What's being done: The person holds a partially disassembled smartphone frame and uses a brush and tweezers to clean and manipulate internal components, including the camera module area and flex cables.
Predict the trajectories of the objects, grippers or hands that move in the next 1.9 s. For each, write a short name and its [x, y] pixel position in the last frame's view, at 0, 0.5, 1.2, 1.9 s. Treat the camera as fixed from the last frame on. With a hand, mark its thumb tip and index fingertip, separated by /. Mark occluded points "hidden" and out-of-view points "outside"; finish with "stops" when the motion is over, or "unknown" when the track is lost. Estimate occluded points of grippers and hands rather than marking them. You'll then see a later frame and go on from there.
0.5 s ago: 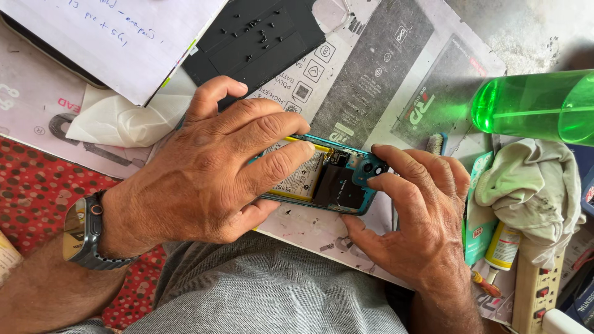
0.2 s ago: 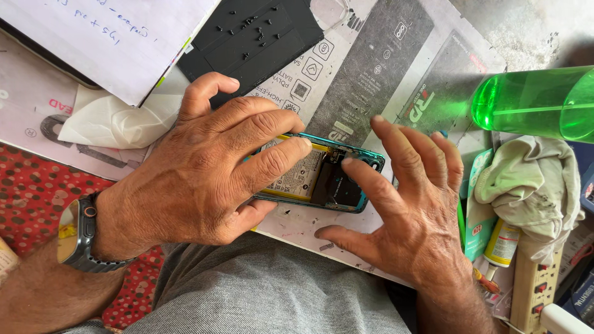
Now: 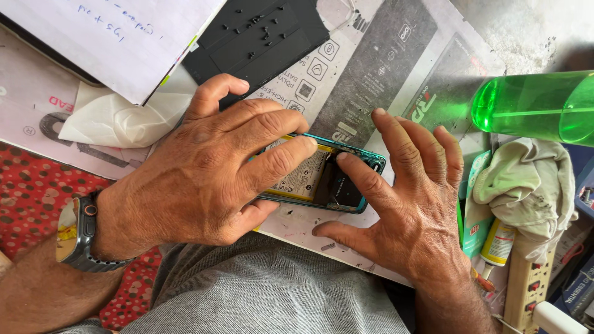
opened teal smartphone: [310, 173] [305, 172] [301, 168] [299, 176]
left hand: [276, 211]/[308, 146] [279, 213]/[307, 149] [284, 208]/[313, 139] [277, 206]/[323, 140]
right hand: [318, 235]/[342, 159] [328, 226]/[375, 155] [346, 223]/[372, 151] [350, 223]/[370, 148]

